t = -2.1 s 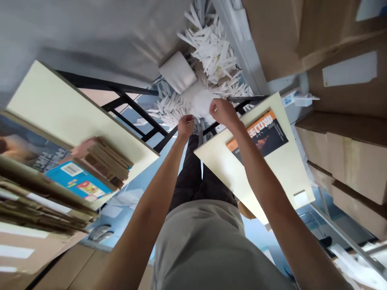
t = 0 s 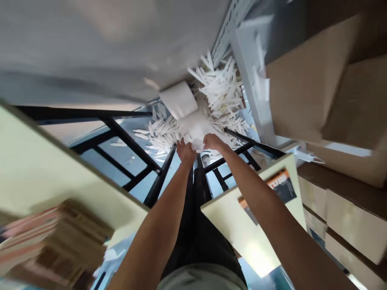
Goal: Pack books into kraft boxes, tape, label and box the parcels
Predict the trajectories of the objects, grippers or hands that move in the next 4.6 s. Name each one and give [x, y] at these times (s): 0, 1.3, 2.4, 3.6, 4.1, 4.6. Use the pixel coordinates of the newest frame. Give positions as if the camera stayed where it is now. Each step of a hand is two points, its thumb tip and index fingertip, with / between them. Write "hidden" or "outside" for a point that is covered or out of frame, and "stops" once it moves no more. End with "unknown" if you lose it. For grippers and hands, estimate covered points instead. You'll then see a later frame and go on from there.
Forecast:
orange and black book: [272, 193] [272, 193] [272, 193] [264, 187] [326, 224] [301, 277]
white foam wrapping sheet: [197, 130] hidden [253, 221] [257, 219] [258, 230] [279, 264]

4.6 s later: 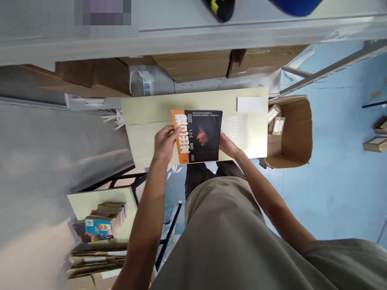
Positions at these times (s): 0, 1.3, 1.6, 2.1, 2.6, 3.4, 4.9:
orange and black book: [197, 137] [215, 135] [216, 134] [216, 135] [215, 135] [208, 136] [187, 139]
white foam wrapping sheet: [227, 141] [187, 140] [181, 141] [180, 140] [184, 137] [184, 136] [179, 138]
left hand: [182, 127]/[179, 129] [203, 132]/[202, 130] [212, 137]/[210, 136] [215, 138]/[216, 139] [226, 140]/[218, 134] [218, 150]/[215, 141] [189, 148]/[194, 156]
right hand: [214, 131]/[208, 140] [237, 140]/[236, 143] [218, 141]/[217, 144] [229, 128]/[230, 128] [223, 122]/[228, 124] [213, 125]/[217, 123] [182, 124]/[179, 120]

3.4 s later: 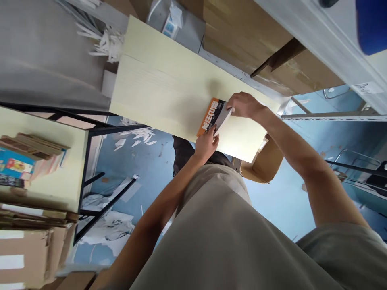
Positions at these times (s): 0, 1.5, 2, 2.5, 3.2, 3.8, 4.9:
orange and black book: [213, 118] [188, 111] stops
white foam wrapping sheet: [190, 105] [180, 106] [188, 110] stops
yellow and black utility knife: outside outside outside outside [217, 124] [175, 99] [174, 100]
left hand: [217, 135]/[218, 126] [185, 121]/[186, 133] [204, 89]/[197, 108] outside [172, 115]/[176, 102] [164, 101]/[174, 88] [165, 100]/[174, 88]
right hand: [223, 111]/[227, 111] [191, 93]/[188, 88] [221, 73]/[224, 61] outside [212, 130]/[221, 119] [171, 102]/[180, 94] [170, 106]/[177, 92]

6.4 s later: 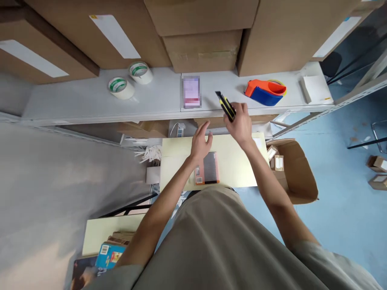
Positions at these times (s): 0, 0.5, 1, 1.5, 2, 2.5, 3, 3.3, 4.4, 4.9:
orange and black book: [207, 168] [207, 168] [212, 167] [216, 165] [228, 156] [224, 158] [227, 161] [228, 159] [202, 164] [173, 163]
white foam wrapping sheet: [207, 167] [207, 167] [212, 166] [215, 164] [225, 155] [224, 157] [227, 159] [230, 158] [202, 163] [174, 161]
yellow and black utility knife: [226, 106] [228, 87] [232, 92] stops
left hand: [209, 133]/[210, 122] [201, 150]/[200, 146] [205, 172]/[202, 167] [210, 169]/[208, 168] [204, 155]/[214, 158] [225, 160]/[223, 158] [236, 165]/[228, 154] [214, 163]/[211, 158] [200, 168]/[200, 163] [164, 165]/[166, 160]
right hand: [225, 116]/[228, 107] [227, 104]/[225, 101] [218, 168]/[220, 170] [218, 165]/[220, 165] [240, 158]/[234, 157] [233, 156]/[231, 152] [237, 153]/[231, 159] [243, 150]/[233, 154] [208, 164]/[201, 164] [181, 163]/[186, 163]

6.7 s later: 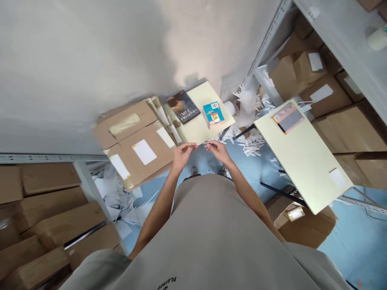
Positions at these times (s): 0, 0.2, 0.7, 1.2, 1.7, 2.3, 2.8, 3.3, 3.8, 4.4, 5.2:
kraft box with white labels: [136, 145] [136, 145] [138, 143] [165, 119] [236, 147] [298, 160] [323, 152] [316, 151] [330, 149] [332, 147] [339, 146]
left hand: [194, 145]/[195, 145] [172, 160]/[165, 148] [159, 166]/[159, 153] [105, 133]/[76, 115] [208, 133]/[207, 126] [285, 139]/[281, 136] [316, 122]/[311, 122] [328, 121]/[319, 124] [340, 125]/[323, 128] [334, 130]/[321, 124] [333, 133]/[353, 114]
right hand: [204, 144]/[205, 145] [173, 154]/[177, 157] [153, 159]/[159, 161] [200, 141]/[203, 140] [280, 174]/[275, 166] [338, 190]/[334, 188] [355, 179]/[349, 182] unknown

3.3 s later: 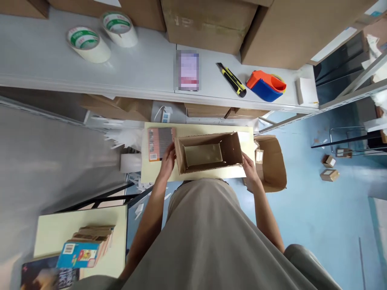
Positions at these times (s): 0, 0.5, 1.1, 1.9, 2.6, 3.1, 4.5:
kraft box with white labels: [208, 153] [211, 150] [210, 147] [210, 145] [210, 144] [211, 142] [208, 141]
orange and blue tape dispenser: [266, 85] [266, 85] [266, 85] [266, 85] [266, 85] [266, 85] [230, 132]
left hand: [176, 146]/[179, 143] [184, 147]/[185, 145] [187, 150]/[180, 142] [192, 148]/[181, 125] [193, 146]/[192, 140] [192, 141]/[187, 140] [227, 149]/[222, 148]

